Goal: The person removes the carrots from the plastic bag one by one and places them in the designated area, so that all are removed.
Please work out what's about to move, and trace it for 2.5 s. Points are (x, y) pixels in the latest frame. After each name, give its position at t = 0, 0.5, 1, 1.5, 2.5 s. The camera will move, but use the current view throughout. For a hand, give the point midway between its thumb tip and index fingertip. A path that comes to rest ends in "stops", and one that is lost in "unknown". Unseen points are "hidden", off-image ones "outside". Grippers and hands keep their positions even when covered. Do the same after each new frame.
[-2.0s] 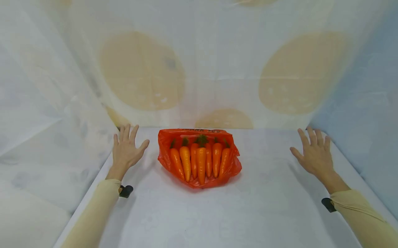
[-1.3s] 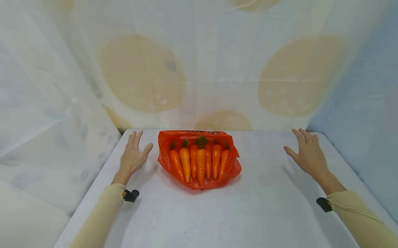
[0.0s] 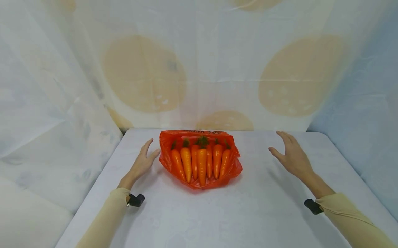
left hand: (157, 144) (163, 148) (167, 150) stops
right hand: (275, 140) (259, 147) (237, 153) (224, 157) (205, 155)

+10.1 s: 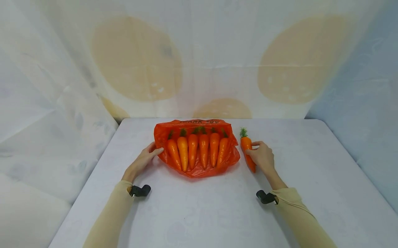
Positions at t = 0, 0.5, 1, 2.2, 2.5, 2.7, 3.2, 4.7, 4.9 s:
right hand: (251, 148) (251, 148) (253, 148) (245, 133) (236, 132) (228, 133) (212, 137) (202, 144) (201, 146)

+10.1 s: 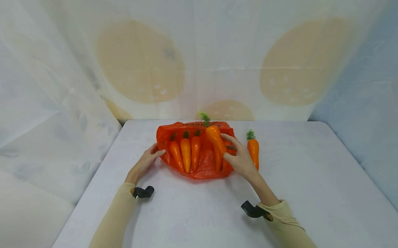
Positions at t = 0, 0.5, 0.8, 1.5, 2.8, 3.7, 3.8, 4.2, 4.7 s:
orange carrot with green top: (220, 144) (231, 142) (237, 141) (250, 140) (266, 146) (266, 155) stops
right hand: (223, 144) (233, 141) (240, 140) (253, 137) (269, 143) (268, 152) stops

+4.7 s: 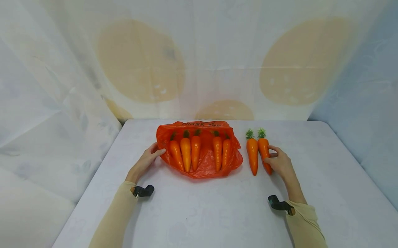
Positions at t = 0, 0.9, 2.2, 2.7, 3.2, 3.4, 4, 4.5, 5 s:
right hand: (268, 153) (273, 149) (258, 141) (245, 141) (231, 142) (225, 144) (218, 143) (216, 146) (213, 147)

